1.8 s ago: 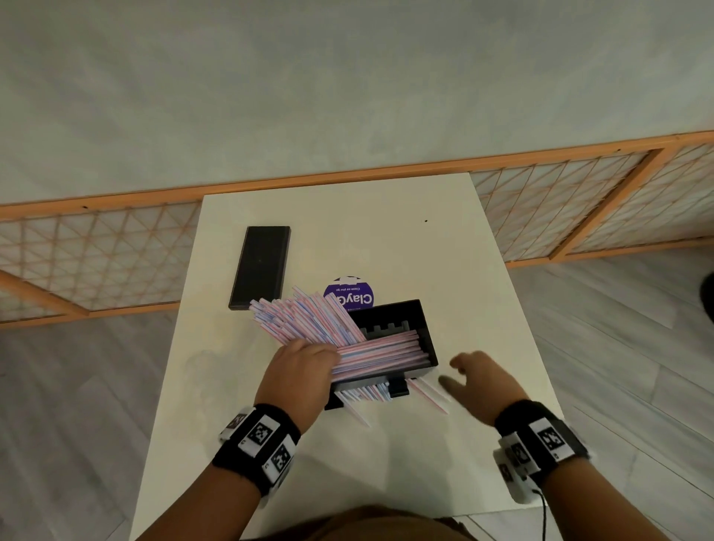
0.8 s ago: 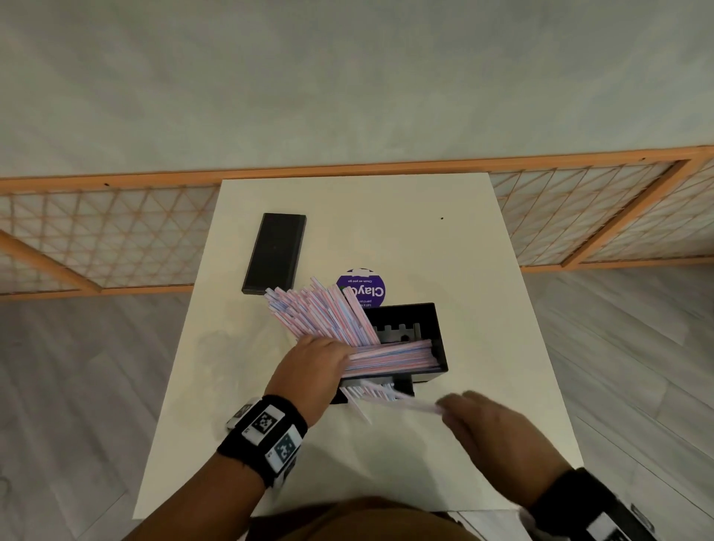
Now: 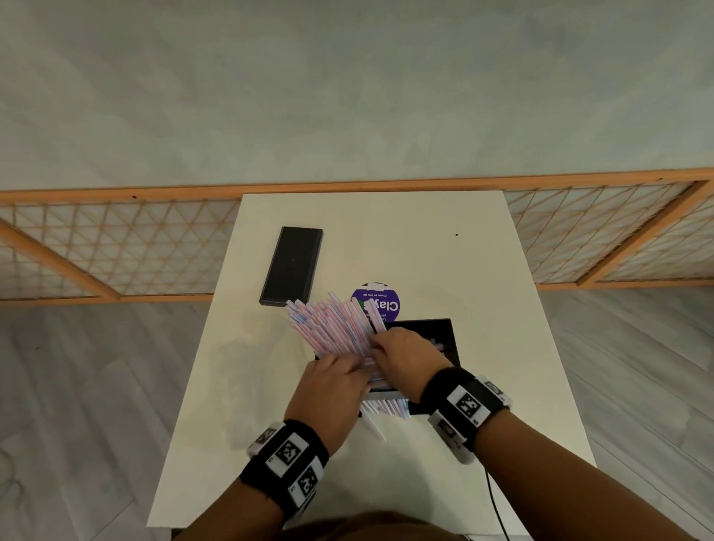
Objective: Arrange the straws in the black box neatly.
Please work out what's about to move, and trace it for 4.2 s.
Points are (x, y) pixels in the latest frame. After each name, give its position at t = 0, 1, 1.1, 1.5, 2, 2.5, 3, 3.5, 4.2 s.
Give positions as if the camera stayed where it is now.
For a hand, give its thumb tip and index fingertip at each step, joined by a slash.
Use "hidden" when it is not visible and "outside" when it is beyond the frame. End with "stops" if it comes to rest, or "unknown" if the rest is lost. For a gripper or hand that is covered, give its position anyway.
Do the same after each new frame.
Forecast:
left hand: (366, 387)/(375, 373) (366, 387)/(370, 383) (366, 385)/(370, 383) (366, 382)/(363, 364) (342, 377)/(331, 384) (324, 348)/(317, 326) (358, 382)/(326, 338) (385, 380)/(379, 361) (401, 384)/(376, 373)
right hand: (372, 349)/(378, 354) (394, 298)/(404, 314) (405, 285)/(411, 296) (386, 329)/(387, 325) (365, 368)/(363, 345) (368, 362)/(366, 356) (406, 367)/(391, 359) (390, 406)/(399, 373) (395, 407)/(393, 365)

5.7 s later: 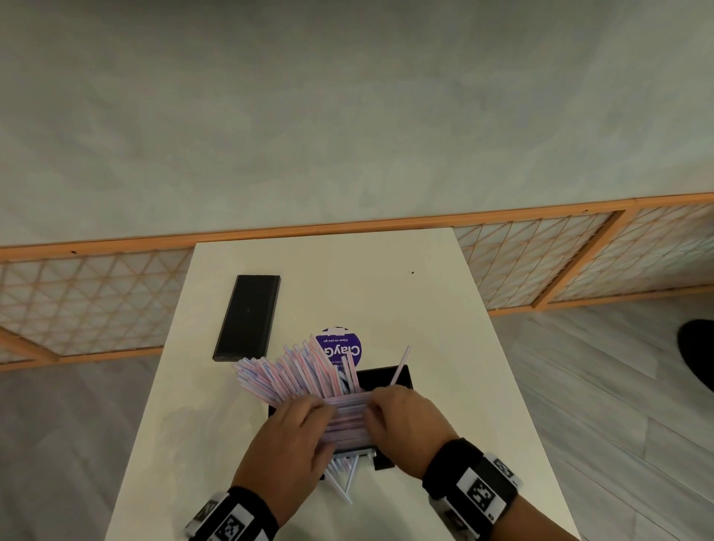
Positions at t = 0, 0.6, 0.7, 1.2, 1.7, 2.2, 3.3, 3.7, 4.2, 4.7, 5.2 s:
bunch of pink and blue striped straws: (318, 387) (305, 389) (304, 390) (308, 391) (297, 385) (289, 383) (294, 390) (294, 394) (309, 397) (295, 393) (303, 391)
left hand: (333, 450)/(334, 420) (334, 455)/(338, 452) (335, 451)/(341, 443) (336, 447)/(341, 449) (333, 458)/(334, 449) (314, 444)/(315, 439) (293, 435)/(279, 412) (295, 443)/(282, 416) (286, 437)/(294, 421) (309, 437)/(315, 420) (308, 443)/(313, 426)
right hand: (366, 405)/(374, 416) (340, 384)/(359, 404) (334, 387)/(357, 404) (348, 365)/(360, 375) (333, 415)/(335, 404) (320, 406)/(322, 397) (333, 421)/(318, 414) (313, 432)/(317, 392) (373, 413)/(366, 411) (317, 405)/(329, 405) (331, 385)/(337, 390)

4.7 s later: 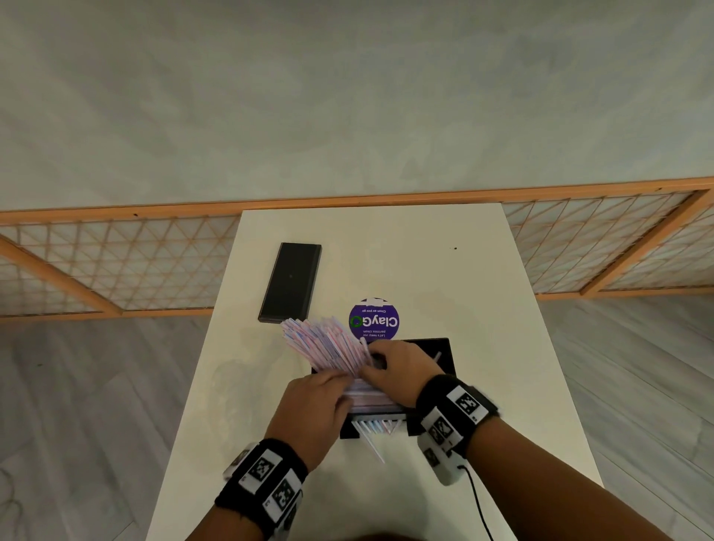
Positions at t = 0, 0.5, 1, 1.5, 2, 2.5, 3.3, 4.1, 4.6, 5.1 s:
left hand: (349, 396)/(354, 382) (348, 402)/(353, 387) (342, 396)/(339, 381) (328, 398)/(309, 367) (346, 397)/(332, 358) (353, 410)/(368, 373) (350, 395)/(353, 372) (334, 389)/(313, 352) (353, 398)/(340, 366) (379, 426)/(367, 387)
right hand: (358, 367)/(368, 369) (373, 350)/(378, 355) (367, 356)/(364, 353) (372, 381)/(369, 367) (384, 379)/(378, 362) (380, 402)/(387, 386) (398, 376)/(394, 370) (378, 354)/(380, 348) (337, 355)/(351, 340) (356, 322)/(369, 321)

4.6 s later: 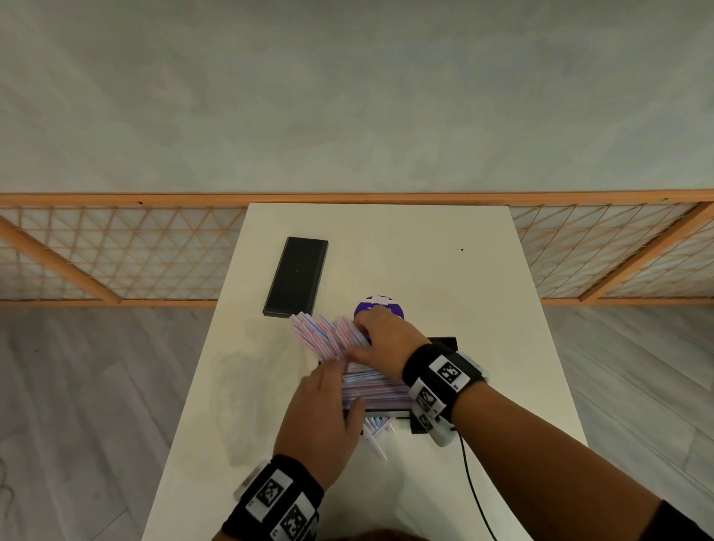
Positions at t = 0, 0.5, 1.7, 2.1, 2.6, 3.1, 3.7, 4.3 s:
bunch of pink and blue striped straws: (346, 355) (355, 359) (358, 357) (363, 363) (345, 358) (337, 337) (345, 323) (338, 327)
left hand: (362, 394)/(349, 362) (387, 423)/(374, 384) (366, 389)/(361, 357) (348, 408)/(367, 377) (332, 350)/(309, 344) (339, 339)/(340, 330) (369, 340)/(373, 320) (361, 336)/(358, 324)
right hand: (345, 351)/(360, 336) (367, 318)/(379, 318) (397, 371)/(396, 366) (402, 376)/(405, 369) (364, 345)/(378, 349) (346, 336)/(356, 333) (356, 321)/(358, 316) (366, 316)/(354, 319)

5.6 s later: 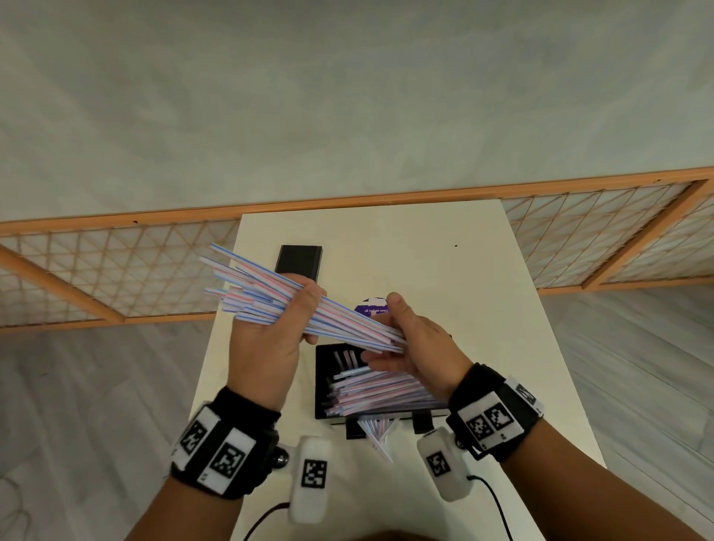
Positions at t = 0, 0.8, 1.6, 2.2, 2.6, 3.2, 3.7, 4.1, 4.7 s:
bunch of pink and blue striped straws: (303, 307) (317, 308) (397, 289) (361, 383) (381, 386) (383, 386) (388, 395) (378, 392) (384, 392)
left hand: (310, 290)/(316, 288) (363, 318)/(368, 319) (359, 316)/(388, 303) (328, 356)/(330, 342) (388, 417)/(371, 368) (370, 394)/(369, 372) (374, 392)/(371, 377) (390, 399)/(362, 376) (383, 374)/(369, 366)
right hand: (392, 296)/(366, 328) (369, 339)/(364, 316) (351, 318)/(357, 319) (393, 385)/(385, 359) (397, 402)/(390, 365) (386, 397)/(382, 377) (377, 382)/(361, 375) (383, 381)/(358, 364) (369, 370)/(354, 374)

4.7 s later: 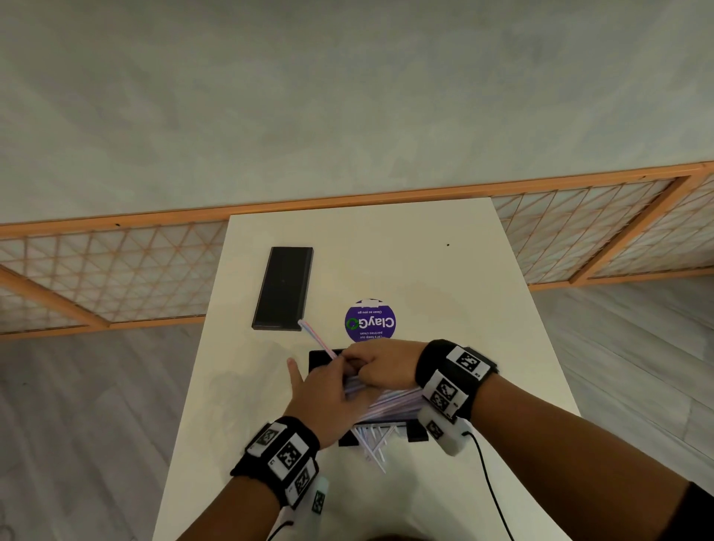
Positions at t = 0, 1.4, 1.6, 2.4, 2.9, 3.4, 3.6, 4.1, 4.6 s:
bunch of pink and blue striped straws: (382, 399) (366, 380) (366, 380) (366, 380) (366, 380) (382, 383) (379, 380) (372, 374) (379, 366)
left hand: (380, 380)/(365, 370) (311, 285)/(302, 294) (333, 296)/(317, 308) (398, 379)/(404, 388) (393, 401)/(405, 355) (346, 363)/(348, 347) (342, 369)/(336, 346) (334, 378)/(326, 358) (346, 401)/(357, 388)
right hand: (365, 376)/(350, 379) (374, 340)/(374, 296) (379, 374)/(387, 347) (402, 369)/(414, 374) (389, 353)/(397, 368) (401, 367)/(407, 371) (407, 374)/(401, 365) (409, 380)/(402, 371) (420, 316)/(420, 311)

